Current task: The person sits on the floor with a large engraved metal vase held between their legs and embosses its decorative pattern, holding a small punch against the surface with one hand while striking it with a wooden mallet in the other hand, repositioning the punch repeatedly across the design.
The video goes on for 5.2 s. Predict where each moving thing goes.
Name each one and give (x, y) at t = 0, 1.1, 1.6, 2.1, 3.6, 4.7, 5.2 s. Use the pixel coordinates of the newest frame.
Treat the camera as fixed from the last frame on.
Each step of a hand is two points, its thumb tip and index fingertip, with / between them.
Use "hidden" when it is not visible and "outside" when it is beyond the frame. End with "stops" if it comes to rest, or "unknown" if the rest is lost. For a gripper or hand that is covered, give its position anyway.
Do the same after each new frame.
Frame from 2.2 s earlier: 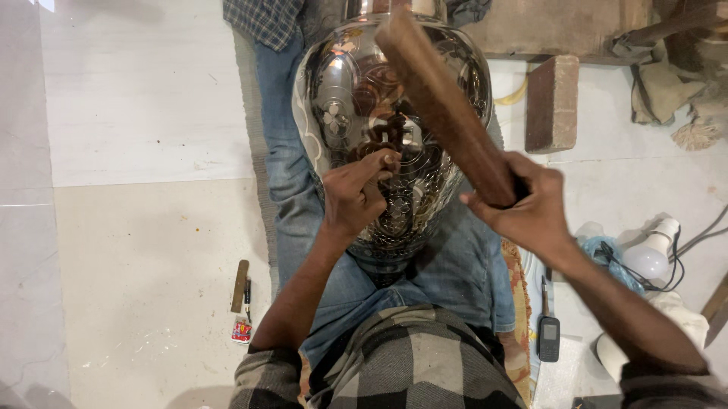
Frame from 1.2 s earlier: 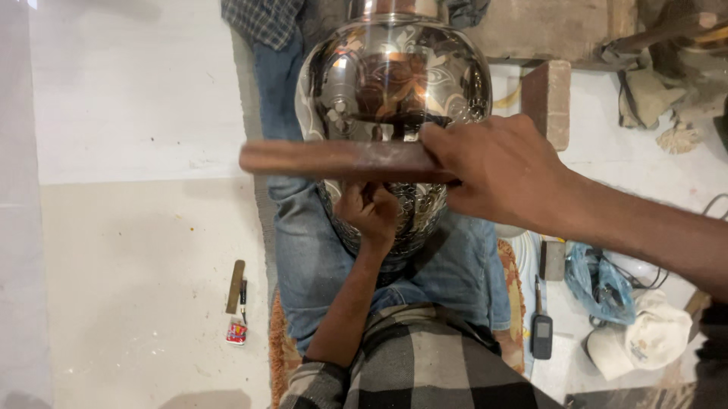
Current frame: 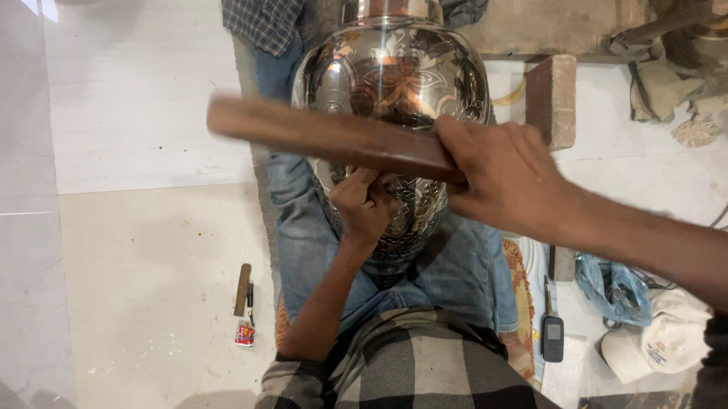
long wooden mallet stick: (344, 140) (457, 226) (484, 193) (367, 164) (355, 186) (490, 185) (539, 172)
small metal punch: hidden (424, 199) (373, 171) hidden hidden (438, 178) (381, 153)
left hand: (377, 179)/(384, 158) (401, 184)/(441, 196) (376, 173)/(378, 161) (377, 187)/(384, 171) (380, 190)/(380, 178) (398, 186)/(440, 178) (395, 166)/(400, 160)
right hand: (472, 181)/(465, 155) (442, 255)/(459, 254) (432, 253)/(450, 234) (493, 190)/(468, 160) (438, 182)/(441, 163) (475, 231)/(493, 210) (475, 238)/(490, 222)

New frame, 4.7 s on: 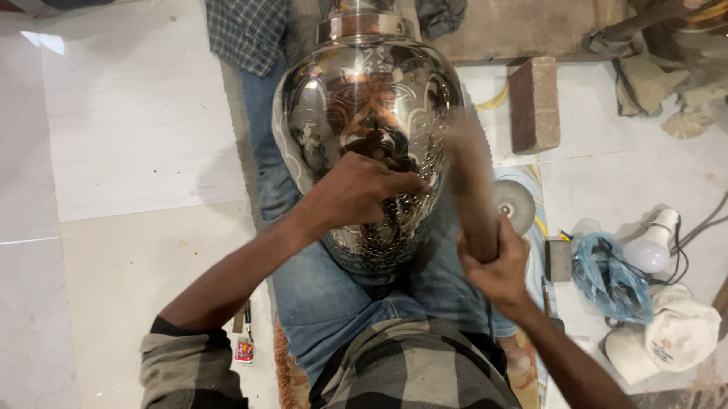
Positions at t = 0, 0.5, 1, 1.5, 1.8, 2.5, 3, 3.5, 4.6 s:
long wooden mallet stick: (473, 191) (523, 175) (376, 161) (357, 197) (323, 192) (344, 209) (364, 152) (512, 209) (446, 222)
small metal punch: (419, 187) (359, 166) hidden hidden hidden hidden hidden (424, 198) (415, 187)
left hand: (381, 198)/(420, 188) (374, 179)/(377, 173) (363, 190)/(367, 172) (370, 203)/(368, 196) (366, 200)/(362, 187) (376, 199)/(373, 185) (369, 200)/(383, 179) (386, 204)/(429, 193) (379, 192)/(414, 179)
right hand: (461, 238)/(478, 217) (464, 244)/(478, 228) (453, 215)/(437, 172) (456, 200)/(429, 165) (441, 206)/(418, 171) (432, 212)/(431, 185) (470, 202)/(468, 178) (462, 248)/(476, 229) (415, 265)/(429, 252)

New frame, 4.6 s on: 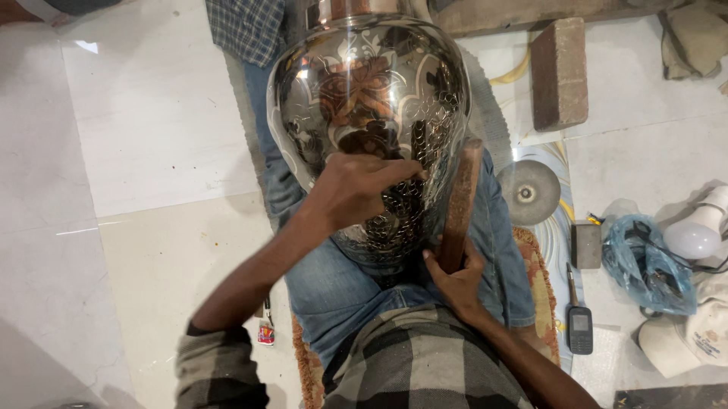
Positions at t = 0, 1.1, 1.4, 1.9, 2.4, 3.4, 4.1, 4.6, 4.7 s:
long wooden mallet stick: (461, 207) (465, 182) (402, 149) (311, 180) (380, 131) (465, 190) (500, 218) (455, 196) (493, 202)
small metal punch: (417, 174) (367, 171) (371, 180) hidden hidden (430, 185) (433, 190) (420, 184) (425, 194)
left hand: (380, 180)/(416, 165) (371, 169)/(372, 156) (366, 182)/(361, 166) (384, 192)/(369, 172) (380, 194)/(393, 167) (383, 181)/(435, 178) (383, 179)/(437, 183) (383, 186)/(432, 184) (382, 186)/(428, 188)
right hand: (428, 252)/(442, 238) (435, 241)/(453, 228) (445, 213)/(454, 179) (459, 187)/(444, 156) (481, 204)/(483, 171) (453, 255)/(470, 243) (464, 244)/(479, 239) (457, 253)/(471, 228) (458, 244)/(480, 232)

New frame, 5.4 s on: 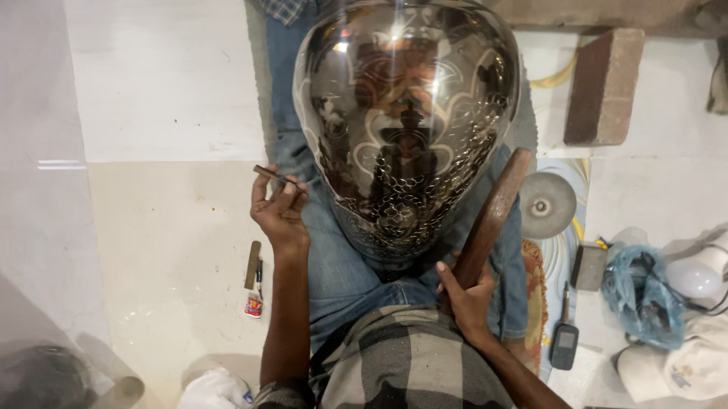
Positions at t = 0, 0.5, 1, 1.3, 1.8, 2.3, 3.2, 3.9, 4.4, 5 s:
long wooden mallet stick: (493, 218) (494, 197) (499, 212) (521, 223) (493, 225) (610, 226) (428, 133) (404, 129) (507, 174) (570, 306)
small metal punch: (276, 176) (348, 173) (453, 167) (456, 185) (448, 196) (459, 185) (389, 160) (426, 173) (454, 183) (447, 207)
left hand: (290, 182)/(275, 165) (381, 153)/(380, 152) (423, 158)/(465, 161) (427, 169)/(475, 185) (421, 181)/(459, 190) (415, 156)/(466, 177) (382, 165)/(382, 147) (402, 167)/(427, 153) (417, 167)/(466, 178) (409, 181)/(441, 194)
right hand: (441, 265)/(455, 257) (433, 254)/(448, 241) (438, 267)/(456, 253) (444, 271)/(463, 259) (460, 256)/(494, 265) (490, 258)/(530, 244) (473, 209)/(484, 173) (533, 206)/(548, 178) (493, 238)/(512, 230) (467, 240)/(481, 243)

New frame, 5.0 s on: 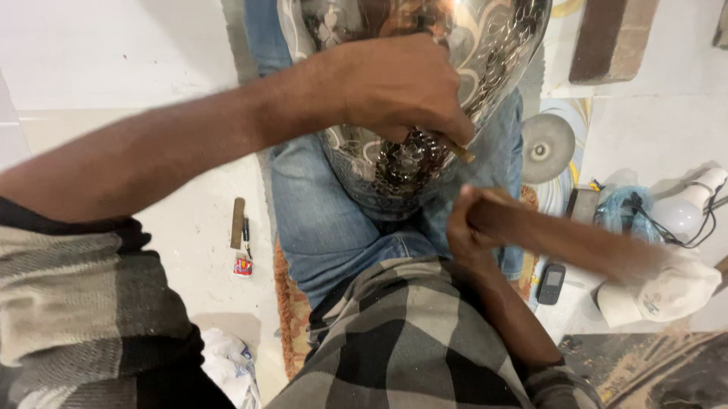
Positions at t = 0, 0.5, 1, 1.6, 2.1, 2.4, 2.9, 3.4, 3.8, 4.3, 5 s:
long wooden mallet stick: (563, 242) (524, 173) (499, 159) (501, 190) (561, 145) (511, 105) (308, 80) (404, 85) (543, 59) (514, 139) (546, 172)
small metal punch: (453, 147) (470, 59) (473, 123) (470, 141) (473, 118) (403, 94) (424, 96) (444, 97) (461, 98) (464, 135) (456, 150)
left hand: (414, 119)/(447, 133) (446, 79)/(485, 54) (437, 97)/(487, 118) (425, 97)/(482, 127) (417, 110)/(463, 105) (391, 100)/(404, 70) (400, 123)/(391, 124) (396, 118)/(412, 90) (412, 113)/(453, 93) (414, 108)/(474, 125) (410, 120)/(468, 140)
right hand: (464, 184)/(478, 186) (446, 187)/(459, 185) (445, 204)/(462, 193) (465, 190)/(481, 194) (501, 195)/(522, 193) (472, 205)/(492, 184) (540, 171)/(531, 106) (535, 132)/(545, 89) (522, 153)/(546, 128) (472, 203)/(492, 199) (455, 189)/(457, 196)

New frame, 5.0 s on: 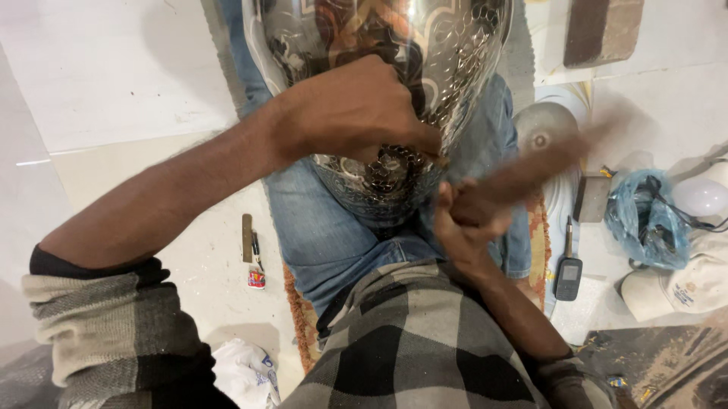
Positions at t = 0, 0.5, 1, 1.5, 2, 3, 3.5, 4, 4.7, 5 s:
long wooden mallet stick: (537, 167) (466, 149) (488, 152) (546, 190) (586, 109) (297, 62) (300, 65) (407, 88) (624, 154) (493, 153)
small metal punch: (433, 157) (421, 152) (451, 108) (449, 138) (443, 121) hidden hidden hidden (444, 136) (448, 138)
left hand: (385, 131)/(444, 145) (380, 133)/(435, 142) (394, 106)/(450, 98) (409, 103)/(459, 125) (392, 112)/(440, 113) (369, 124)/(364, 107) (368, 130)/(384, 106) (382, 133)/(403, 113) (394, 122)/(449, 124) (394, 133)/(448, 132)
right hand: (446, 191)/(449, 198) (434, 182)/(450, 176) (435, 206)/(453, 193) (453, 209)/(466, 210) (485, 185)/(503, 167) (495, 158)/(483, 92) (509, 126)/(516, 96) (511, 174)/(526, 139) (476, 191)/(498, 181) (473, 194)/(494, 196)

